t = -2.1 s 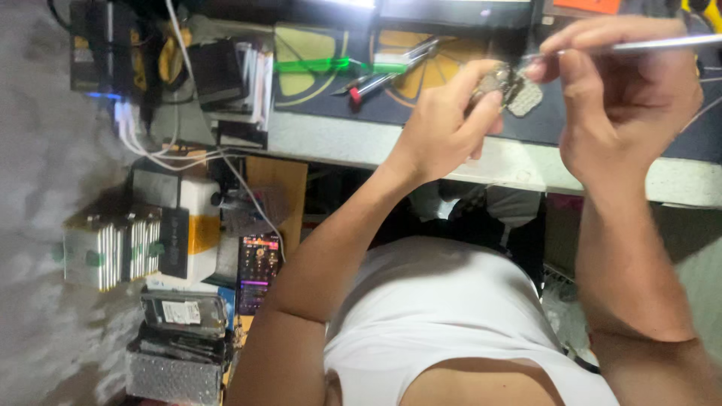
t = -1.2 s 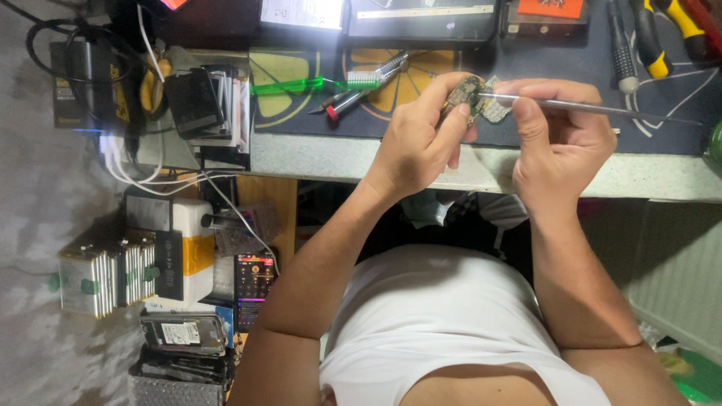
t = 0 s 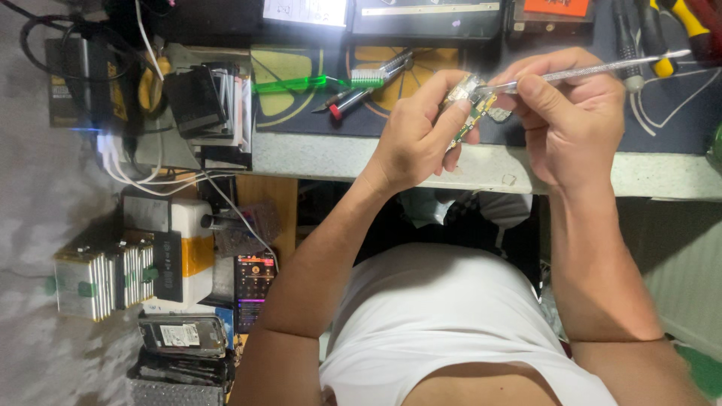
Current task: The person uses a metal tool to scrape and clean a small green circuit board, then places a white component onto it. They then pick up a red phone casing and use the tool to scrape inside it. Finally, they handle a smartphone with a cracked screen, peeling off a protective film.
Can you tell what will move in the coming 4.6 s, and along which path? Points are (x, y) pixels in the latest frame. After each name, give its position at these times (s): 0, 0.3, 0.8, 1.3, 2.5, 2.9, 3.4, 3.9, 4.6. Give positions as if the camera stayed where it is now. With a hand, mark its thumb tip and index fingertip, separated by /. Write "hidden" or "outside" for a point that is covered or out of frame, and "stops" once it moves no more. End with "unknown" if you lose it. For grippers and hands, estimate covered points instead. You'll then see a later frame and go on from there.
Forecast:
small green circuit board: (470, 108) (473, 104) (469, 102) (466, 100) (467, 96) (466, 95) (464, 95) (463, 106) (460, 92)
metal pry tool: (587, 71) (613, 63) (593, 121) (574, 135) (546, 148) (547, 130) (551, 134) (559, 135) (533, 126)
left hand: (466, 102)/(480, 92) (468, 100)/(480, 87) (465, 99)/(482, 75) (467, 98)/(482, 76) (469, 100)/(482, 76) (469, 103)/(476, 78) (466, 103)/(475, 80) (461, 100)/(477, 86) (460, 96)/(472, 72)
right hand: (527, 75)/(530, 79) (557, 62)/(560, 65) (516, 102)/(528, 95) (504, 105)/(518, 101) (490, 104)/(508, 108) (491, 99)/(501, 97) (490, 104)/(498, 102) (489, 103)/(502, 103) (481, 95)/(490, 99)

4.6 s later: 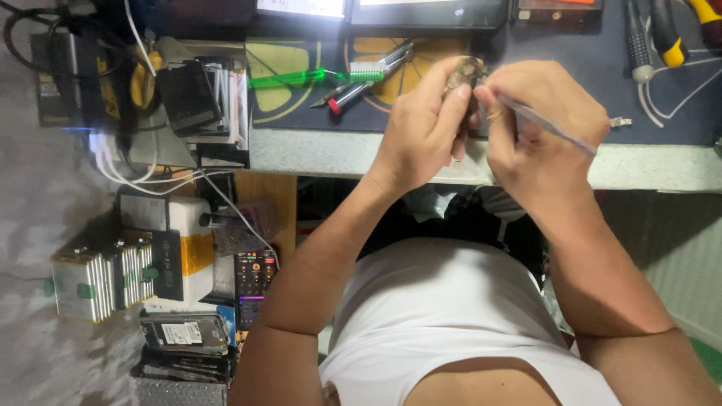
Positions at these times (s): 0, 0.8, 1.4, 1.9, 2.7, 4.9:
small green circuit board: (465, 86) (461, 100) (462, 91) (456, 100) (460, 96) (457, 78)
metal pry tool: (541, 122) (577, 104) (577, 103) (562, 108) (562, 93) hidden
left hand: (465, 89)/(477, 64) (459, 81)/(479, 66) (464, 84)/(478, 66) (454, 79)/(475, 66) (457, 76)/(478, 60) (445, 57)/(465, 38)
right hand: (488, 89)/(497, 93) (495, 79)/(502, 78) (484, 78)/(496, 77) stops

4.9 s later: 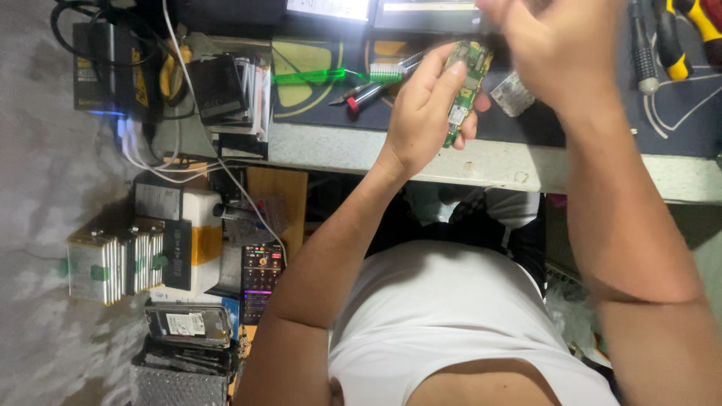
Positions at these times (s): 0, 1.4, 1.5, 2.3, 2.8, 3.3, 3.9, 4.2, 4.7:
small green circuit board: (467, 88) (464, 79) (466, 81) (487, 82) stops
left hand: (456, 68)/(475, 51) (445, 72)/(466, 34) (446, 71)/(467, 33) (475, 103)/(475, 49) (468, 95)/(477, 53) (468, 101)/(478, 53) (461, 99)/(475, 61) (463, 101)/(477, 64) (465, 101)/(474, 68)

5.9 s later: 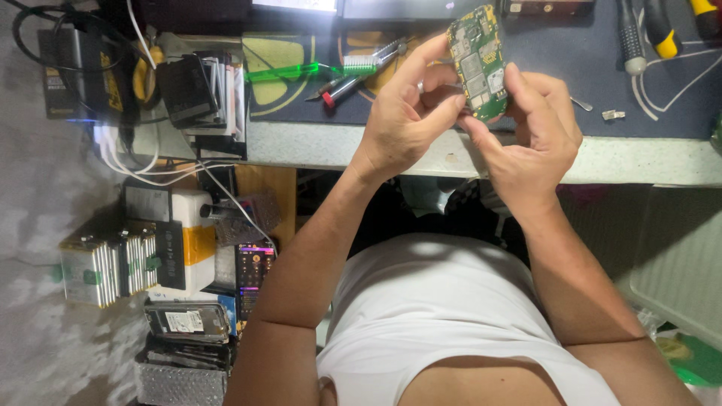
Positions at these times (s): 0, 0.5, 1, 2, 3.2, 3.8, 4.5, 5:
small green circuit board: (479, 64) (479, 69) (481, 69) (475, 77) (469, 78) (466, 77) (457, 74) (459, 74)
left hand: (460, 102)/(457, 33) (462, 105)/(463, 34) (456, 104)/(460, 44) (447, 83)/(454, 36) (470, 87)/(444, 20) (465, 90)/(441, 24) (456, 82)/(435, 24) (462, 82)/(433, 25)
right hand: (466, 117)/(506, 75) (469, 114)/(501, 73) (474, 115)/(504, 74) (471, 118)/(507, 78) (488, 130)/(498, 97) (491, 121)/(489, 114) (481, 115)/(480, 105) (495, 113)/(487, 102)

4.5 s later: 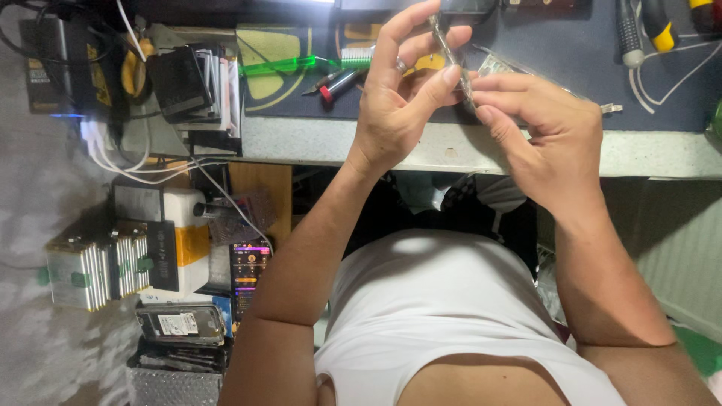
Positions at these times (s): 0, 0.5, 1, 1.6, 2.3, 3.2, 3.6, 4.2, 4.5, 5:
small green circuit board: (452, 64) (455, 65) (453, 69) (453, 68) (466, 51) (458, 47) (453, 50) (453, 59) (455, 58) (465, 60)
metal phone screen and keypad frame: (455, 64) (457, 65) (455, 69) (456, 68) (469, 51) (461, 47) (459, 49) (461, 55) (463, 54) (473, 58)
left hand: (451, 73)/(430, 14) (458, 73)/(428, 15) (457, 74)/(428, 13) (457, 76)/(428, 20) (478, 99)/(440, 6) (476, 94)/(432, 1) (477, 97)/(433, 2) (474, 85)/(443, 17) (469, 89)/(446, 22) (477, 107)/(455, 13)
right hand: (477, 106)/(476, 96) (492, 105)/(483, 93) (488, 103)/(481, 95) (486, 108)/(479, 96) (486, 103)/(485, 85) (475, 93)/(481, 90) (485, 95)/(483, 88) (472, 75)/(475, 54) (475, 76)/(473, 56) (502, 69)/(496, 45)

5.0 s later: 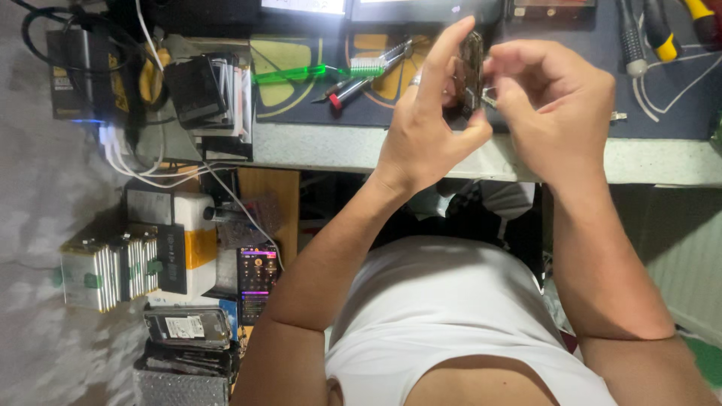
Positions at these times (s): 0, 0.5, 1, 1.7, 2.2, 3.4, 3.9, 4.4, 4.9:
metal phone screen and keypad frame: (477, 73) (484, 70) (500, 72) (520, 63) (526, 66) (531, 64) (527, 75) hidden hidden
left hand: (481, 119)/(460, 31) (478, 121)/(461, 24) (452, 114)/(450, 24) (453, 106)/(453, 17) (463, 101)/(461, 18) (467, 101)/(467, 26) (467, 93)/(456, 26) (459, 94)/(452, 27) (444, 97)/(430, 17)
right hand: (504, 83)/(499, 60) (489, 90)/(497, 48) (503, 80)/(507, 40) (551, 59)/(524, 32) (557, 62)/(528, 37) (561, 57)/(538, 41) (535, 76)/(533, 52) outside outside

